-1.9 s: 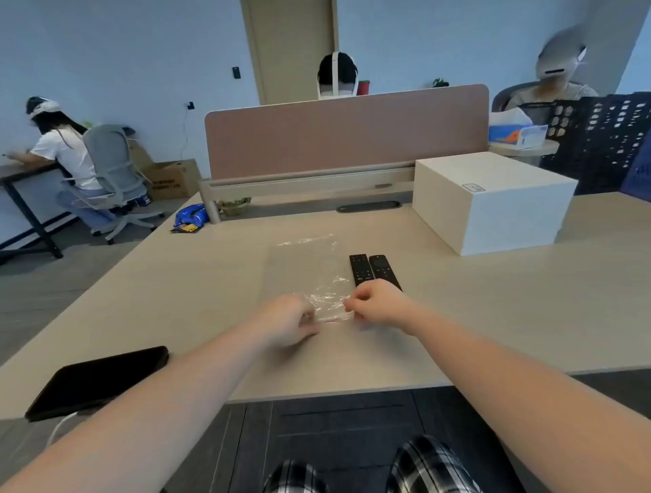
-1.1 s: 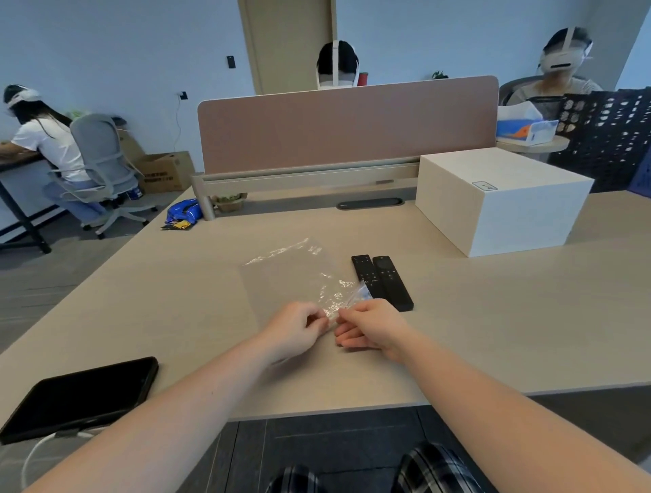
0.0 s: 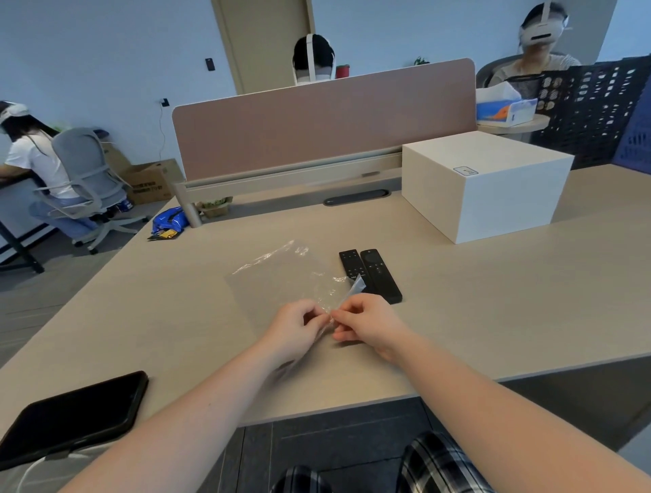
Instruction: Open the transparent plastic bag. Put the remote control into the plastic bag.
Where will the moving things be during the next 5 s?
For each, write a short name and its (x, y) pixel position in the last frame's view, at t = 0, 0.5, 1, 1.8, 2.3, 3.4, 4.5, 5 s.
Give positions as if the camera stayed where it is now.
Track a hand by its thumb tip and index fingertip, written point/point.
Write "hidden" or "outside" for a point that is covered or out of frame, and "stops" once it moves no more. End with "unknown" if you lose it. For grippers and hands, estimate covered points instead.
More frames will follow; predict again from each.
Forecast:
transparent plastic zip bag: (290, 290) (278, 299) (298, 281) (284, 291) (295, 290) (309, 280) (312, 286) (318, 282)
black remote control: (355, 270) (355, 270) (355, 270) (353, 276) (354, 230) (311, 296) (275, 269) (275, 269)
left hand: (327, 317)/(328, 325) (298, 308)/(308, 309) (257, 291)/(274, 256) (277, 293)/(289, 289) (281, 284)/(282, 282) (311, 282)/(311, 289) (307, 284)/(309, 290) (306, 281)/(313, 274)
right hand: (332, 313)/(334, 319) (347, 313)/(351, 316) (353, 311)/(353, 310) (356, 299)/(366, 298) (376, 248)/(384, 236) (315, 311)/(328, 315) (379, 289)/(371, 278) (395, 286)/(401, 279)

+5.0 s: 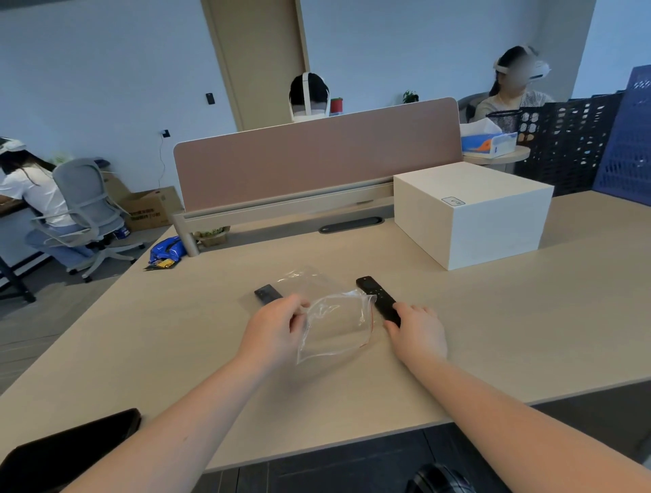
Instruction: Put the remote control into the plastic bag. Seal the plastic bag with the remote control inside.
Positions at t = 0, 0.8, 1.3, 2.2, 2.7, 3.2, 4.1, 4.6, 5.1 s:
transparent plastic zip bag: (313, 313) (309, 306) (305, 303) (303, 308) (307, 307) (297, 307) stops
black remote control: (381, 300) (349, 323) (313, 311) (292, 291) (291, 294) stops
left hand: (301, 312)/(308, 305) (288, 300)/(292, 285) (294, 300)/(297, 290) (295, 316)/(297, 306) (300, 368)/(306, 351) (290, 344)/(287, 336) (287, 343)/(286, 348) (283, 342)/(285, 346) (283, 342)/(281, 353)
right hand: (390, 315)/(396, 308) (371, 328)/(369, 318) (327, 321)/(340, 325) (330, 330)/(317, 326) (370, 303)/(362, 307) (325, 342)/(306, 333) (298, 355)/(296, 347) (287, 338)/(295, 346) (299, 336)/(305, 348)

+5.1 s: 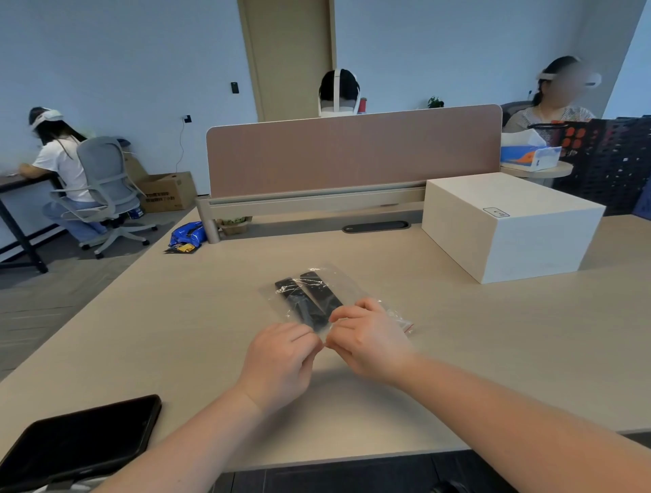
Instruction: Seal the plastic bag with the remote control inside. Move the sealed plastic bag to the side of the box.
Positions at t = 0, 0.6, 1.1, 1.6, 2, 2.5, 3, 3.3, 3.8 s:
transparent plastic zip bag: (332, 304) (330, 305) (334, 305) (337, 308) (344, 325) (346, 322) (392, 277) (409, 261) (410, 262)
black remote control: (300, 304) (302, 305) (304, 307) (305, 309) (305, 309) (316, 297) (368, 258) (390, 244) (393, 242)
black remote control: (321, 294) (324, 296) (326, 298) (327, 300) (327, 299) (334, 294) (384, 258) (404, 245) (407, 242)
left hand: (314, 343)/(311, 354) (317, 339)/(316, 350) (313, 338)/(312, 347) (313, 347)/(310, 356) (299, 325)/(290, 321) (330, 322)/(312, 298) (374, 281)/(363, 262) (392, 265)/(383, 248) (391, 262)/(376, 251)
right hand: (331, 338)/(336, 350) (381, 316)/(392, 330) (440, 337)/(427, 330) (433, 333)/(440, 330) (439, 312)/(426, 291) (373, 307)/(373, 286) (432, 266)/(422, 250) (447, 256)/(439, 245) (449, 259)/(443, 255)

